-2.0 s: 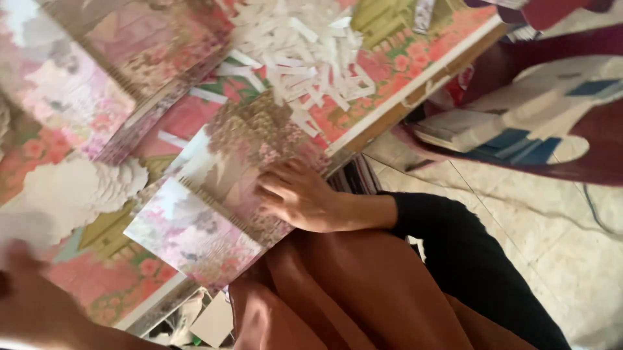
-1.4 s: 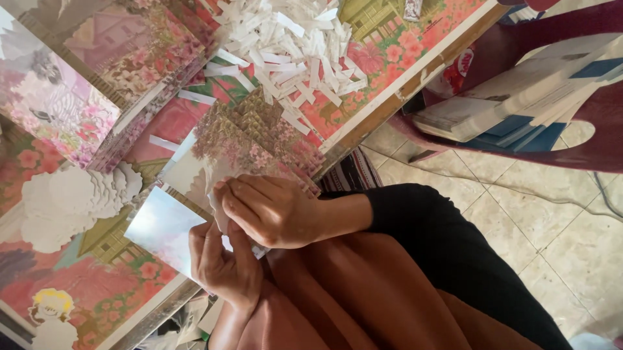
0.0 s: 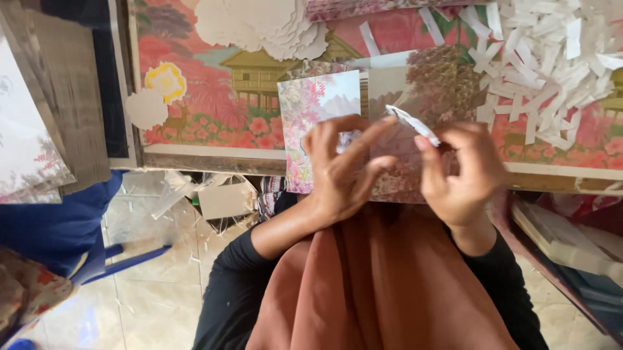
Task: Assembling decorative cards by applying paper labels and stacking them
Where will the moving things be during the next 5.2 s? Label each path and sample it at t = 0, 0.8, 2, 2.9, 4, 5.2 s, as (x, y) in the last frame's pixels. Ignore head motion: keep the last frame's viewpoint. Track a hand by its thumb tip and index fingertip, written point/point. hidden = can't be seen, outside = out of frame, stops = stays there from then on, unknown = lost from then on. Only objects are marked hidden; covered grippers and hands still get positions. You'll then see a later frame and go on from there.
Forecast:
pink floral gatefold card: (365, 131) (368, 126) (371, 132) (384, 129) hidden hidden
white and gold scalloped label: (413, 124) (366, 127) (365, 128) (381, 122) hidden hidden
white and gold scalloped label: hidden hidden hidden hidden (341, 91) (503, 68)
left hand: (388, 158)/(385, 124) (348, 123)/(339, 136) (364, 144)/(341, 104) (367, 156)/(363, 119) (334, 113)/(333, 119) (370, 136)/(373, 111)
right hand: (417, 144)/(433, 132) (378, 125)/(386, 107) (377, 125)/(382, 111) unknown

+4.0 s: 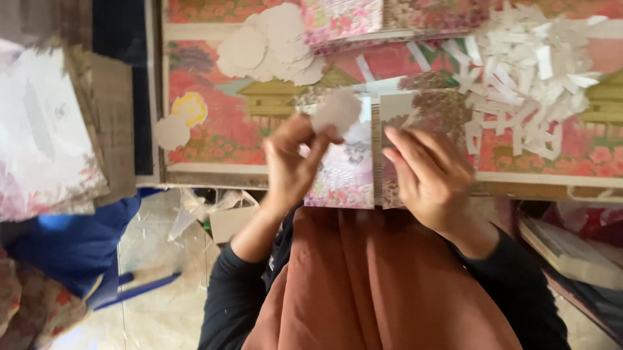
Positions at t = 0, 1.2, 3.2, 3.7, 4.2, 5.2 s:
pink floral gatefold card: (389, 16) (389, 16) hidden (370, 151) (370, 156) (370, 156)
white and gold scalloped label: (336, 112) (471, 90) (377, 147) hidden hidden hidden
white and gold scalloped label: hidden hidden hidden hidden (271, 61) (325, 106)
left hand: (330, 129)/(330, 134) (363, 149)/(365, 129) (351, 154)/(343, 131) (260, 49)/(262, 17) (262, 70)/(253, 70) (330, 116)/(311, 130)
right hand: (388, 148)/(393, 132) (482, 97)/(485, 101) unknown

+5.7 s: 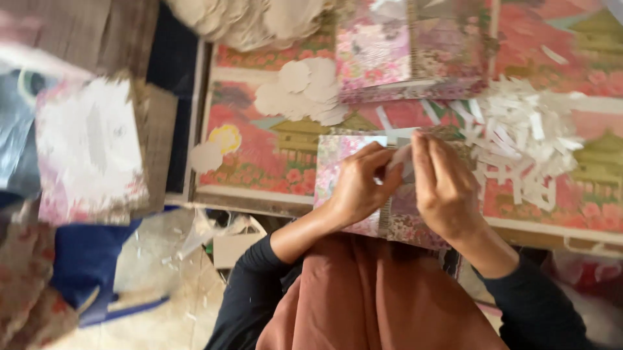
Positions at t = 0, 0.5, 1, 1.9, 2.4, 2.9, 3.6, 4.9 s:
pink floral gatefold card: (411, 39) (411, 39) (411, 39) hidden hidden hidden (399, 184) (400, 189)
white and gold scalloped label: (402, 159) (401, 168) (415, 160) (390, 182) (384, 182) (387, 179) hidden hidden
white and gold scalloped label: hidden hidden hidden hidden hidden hidden (315, 79) (423, 170)
left hand: (400, 168)/(398, 171) (405, 174)/(402, 180) (408, 171)/(401, 181) (372, 177)/(362, 187) (375, 182)/(357, 193) (355, 155)/(347, 155) (309, 91)/(302, 99) (414, 180)/(417, 170)
right hand: (415, 147)/(414, 137) (412, 150)/(409, 141) (444, 151)/(440, 150) (398, 182)/(405, 167) (390, 182)/(394, 167) unknown

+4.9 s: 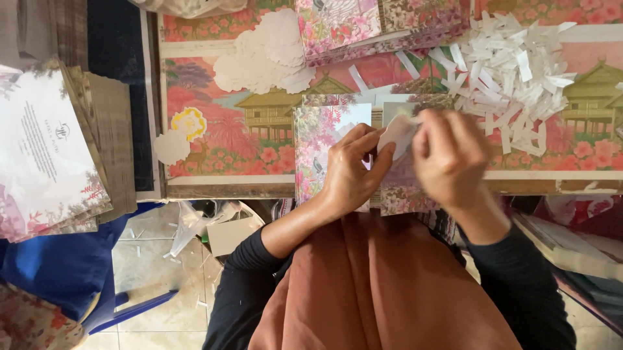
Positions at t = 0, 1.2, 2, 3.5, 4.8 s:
pink floral gatefold card: (382, 19) hidden hidden (374, 159) (369, 156)
white and gold scalloped label: (396, 134) (371, 153) (371, 156) hidden hidden
white and gold scalloped label: hidden hidden hidden (374, 134) (363, 153)
left hand: (389, 145)/(391, 134) (361, 153)/(347, 161) (304, 97)/(303, 95) (377, 143)/(376, 142) (348, 152)/(337, 159)
right hand: (439, 113)/(431, 114) (382, 152)/(386, 134) unknown

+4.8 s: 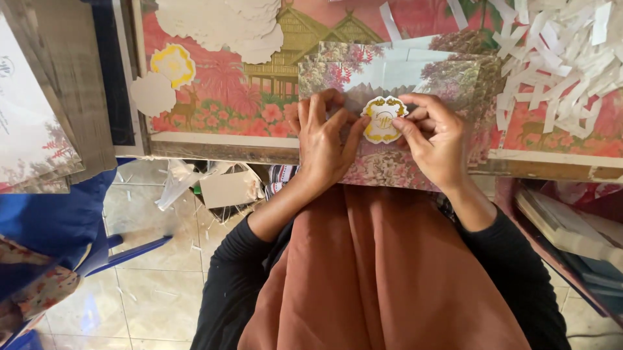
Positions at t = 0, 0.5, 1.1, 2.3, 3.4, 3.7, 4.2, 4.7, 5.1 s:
pink floral gatefold card: hidden hidden outside (414, 146) (393, 132) (394, 129) (388, 134) (388, 134) hidden
pink floral gatefold card: hidden hidden hidden outside hidden hidden hidden (426, 99) (407, 141)
white and gold scalloped label: hidden hidden hidden (438, 116) (389, 128) (389, 126) (390, 134) hidden hidden
white and gold scalloped label: hidden hidden hidden hidden hidden hidden hidden outside (338, 31)
left hand: (367, 119)/(352, 126) (369, 118)/(348, 130) outside (434, 127)/(430, 129) (377, 133)/(362, 136) (376, 130)/(355, 138) (321, 47)/(294, 51) outside (338, 50)/(327, 15)
right hand: (395, 118)/(401, 98) (392, 118)/(396, 100) outside (452, 101)/(454, 94) (401, 130)/(411, 109) (398, 129)/(409, 108) unknown

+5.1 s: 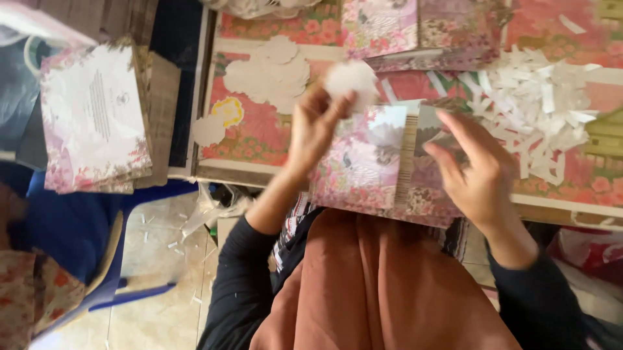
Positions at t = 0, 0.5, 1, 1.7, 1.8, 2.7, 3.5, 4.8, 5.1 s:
pink floral gatefold card: (421, 24) (421, 24) (421, 24) hidden hidden hidden (446, 84) (405, 159) (405, 159)
white and gold scalloped label: (350, 85) (409, 133) (413, 122) (401, 155) (400, 156) (399, 160) (399, 160) hidden hidden
white and gold scalloped label: hidden hidden hidden hidden hidden hidden (284, 29) (389, 120) (416, 148)
left hand: (350, 96)/(344, 78) (409, 150)/(417, 146) (407, 138)/(412, 134) (390, 153)/(378, 158) (391, 154)/(378, 161) (297, 59)/(271, 45) (285, 44)/(274, 38) (380, 135)/(375, 125) (416, 164)/(418, 154)
right hand: (427, 148)/(442, 118) (412, 125)/(418, 121) (466, 131)/(488, 114) (412, 155)/(419, 141) (410, 155)/(417, 142) unknown

